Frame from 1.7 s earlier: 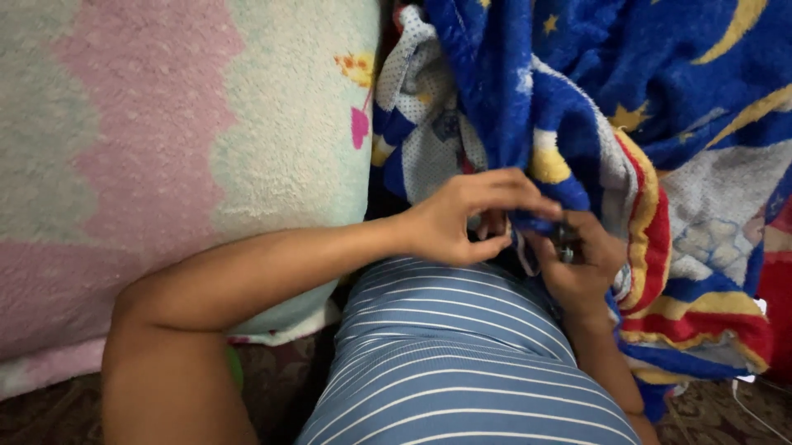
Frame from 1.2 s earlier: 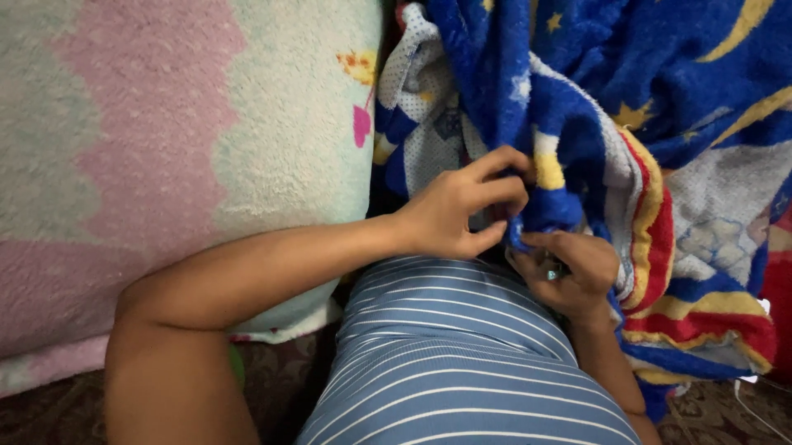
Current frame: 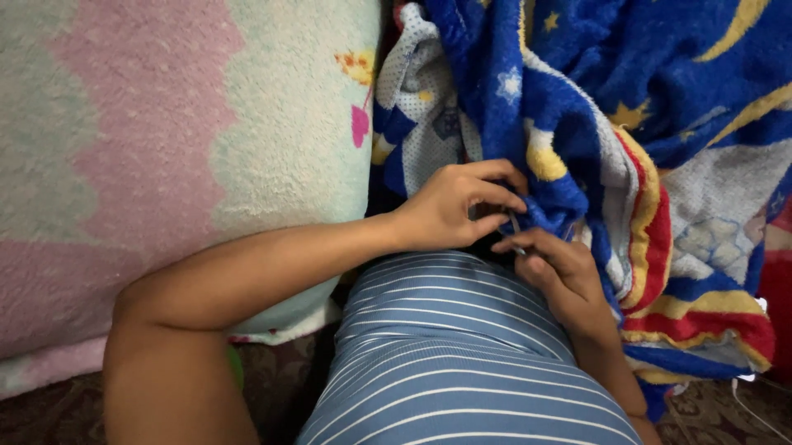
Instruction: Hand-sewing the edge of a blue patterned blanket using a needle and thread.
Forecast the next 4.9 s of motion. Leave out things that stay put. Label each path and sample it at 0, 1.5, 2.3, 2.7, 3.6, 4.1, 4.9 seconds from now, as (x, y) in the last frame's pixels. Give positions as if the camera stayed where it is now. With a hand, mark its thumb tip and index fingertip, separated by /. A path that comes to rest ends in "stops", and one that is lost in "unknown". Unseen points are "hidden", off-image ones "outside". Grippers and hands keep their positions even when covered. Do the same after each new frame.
blue moon-and-star blanket: (606, 155) (604, 153) (592, 162) (592, 163) (596, 162) (595, 162) (594, 155)
right hand: (532, 262)/(509, 249) (539, 235)/(520, 243) (540, 238)/(514, 242) (538, 239)/(512, 241) (540, 237)/(512, 245) (538, 238)/(512, 242) (527, 232)/(520, 260)

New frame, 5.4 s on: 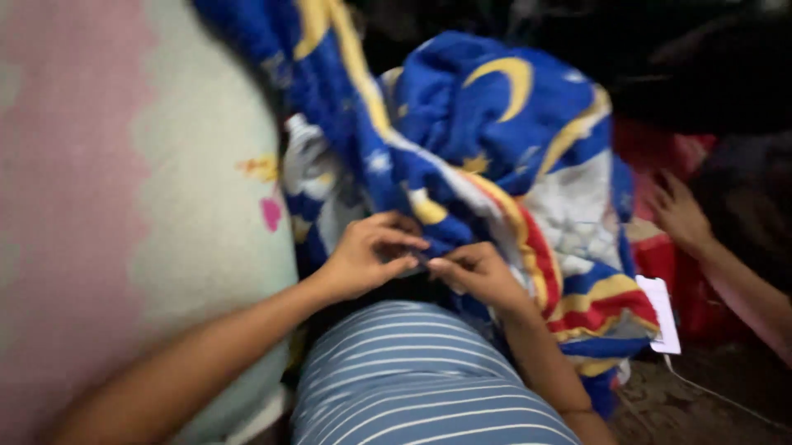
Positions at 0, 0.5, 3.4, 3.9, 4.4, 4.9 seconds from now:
light blue thread snips: (428, 262) (731, 146) hidden (592, 129) stops
left hand: (418, 263)/(424, 247) (412, 254)/(420, 252) (403, 254)/(412, 248) stops
right hand: (437, 266)/(442, 279) (695, 179)/(731, 118) (572, 117)/(570, 117) (571, 131)/(573, 126) stops

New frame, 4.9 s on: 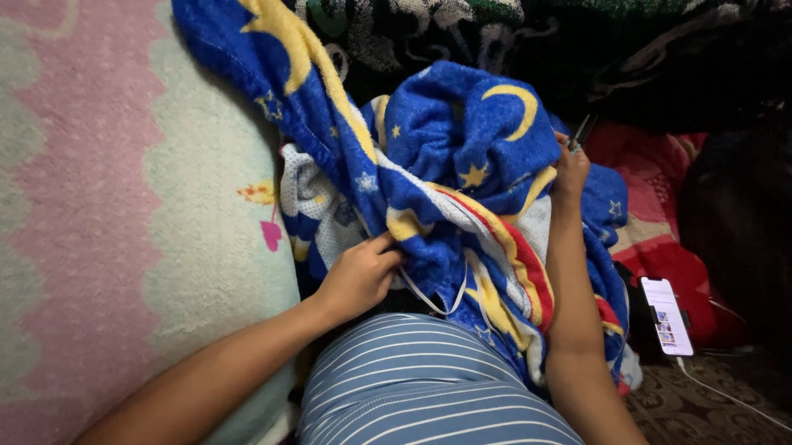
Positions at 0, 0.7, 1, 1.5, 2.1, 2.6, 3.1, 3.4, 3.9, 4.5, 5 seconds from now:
blue moon-and-star blanket: (454, 198) (450, 198) (451, 200) (457, 206) (451, 205) (458, 201) (457, 200) (459, 201) (450, 206) (435, 211) (432, 210)
light blue thread snips: (578, 138) (576, 138) (576, 137) hidden hidden (570, 141) (571, 138) (577, 141) (517, 193) (415, 280) (407, 281)
left hand: (390, 271)/(399, 265) (388, 271)/(397, 266) (389, 270)/(397, 267) (388, 274)/(395, 266) (391, 273)/(399, 268) (390, 272)/(398, 266) (392, 270)/(398, 265) (392, 269)/(397, 267) (400, 279)/(407, 262) (391, 288)/(400, 266) (387, 286)/(396, 266)
right hand: (554, 142)/(557, 136) (553, 144)/(555, 136) (554, 142)/(556, 136) (689, 52)/(721, 17) (581, 106)/(610, 100) (550, 145)/(557, 138) (551, 143)/(558, 136) (557, 143)/(565, 135) (495, 266)/(476, 256) (426, 280)/(419, 297) (409, 279)/(424, 308)

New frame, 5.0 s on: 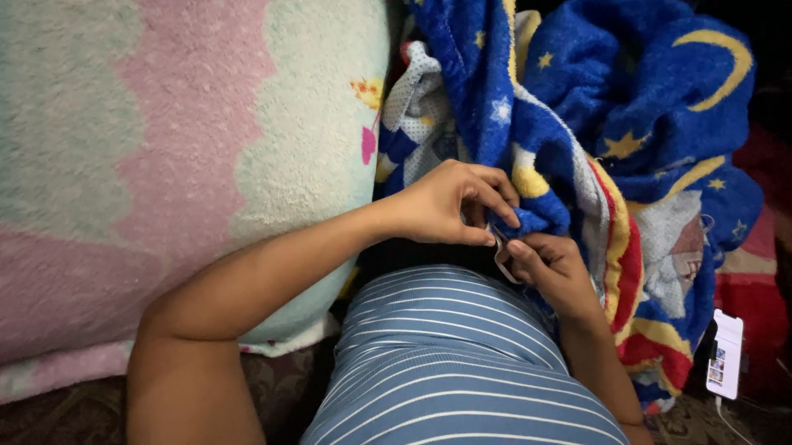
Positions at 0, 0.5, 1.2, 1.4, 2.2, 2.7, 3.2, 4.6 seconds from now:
light blue thread snips: (505, 242) (508, 244) (506, 241) (505, 240) (507, 240) (504, 240) (559, 257) (567, 239)
left hand: (493, 240)/(516, 223) (493, 237)/(522, 215) (492, 238)/(523, 214) (493, 239)/(524, 212) (488, 236)/(525, 209) (486, 239)/(526, 213) (493, 243)/(524, 223) (501, 216)/(520, 217)
right hand: (510, 242)/(512, 276) (520, 245)/(509, 262) (514, 240)/(506, 261) (513, 240)/(505, 261) (516, 239)/(504, 259) (510, 237)/(505, 263) (521, 264)/(543, 256) (540, 227)/(557, 219)

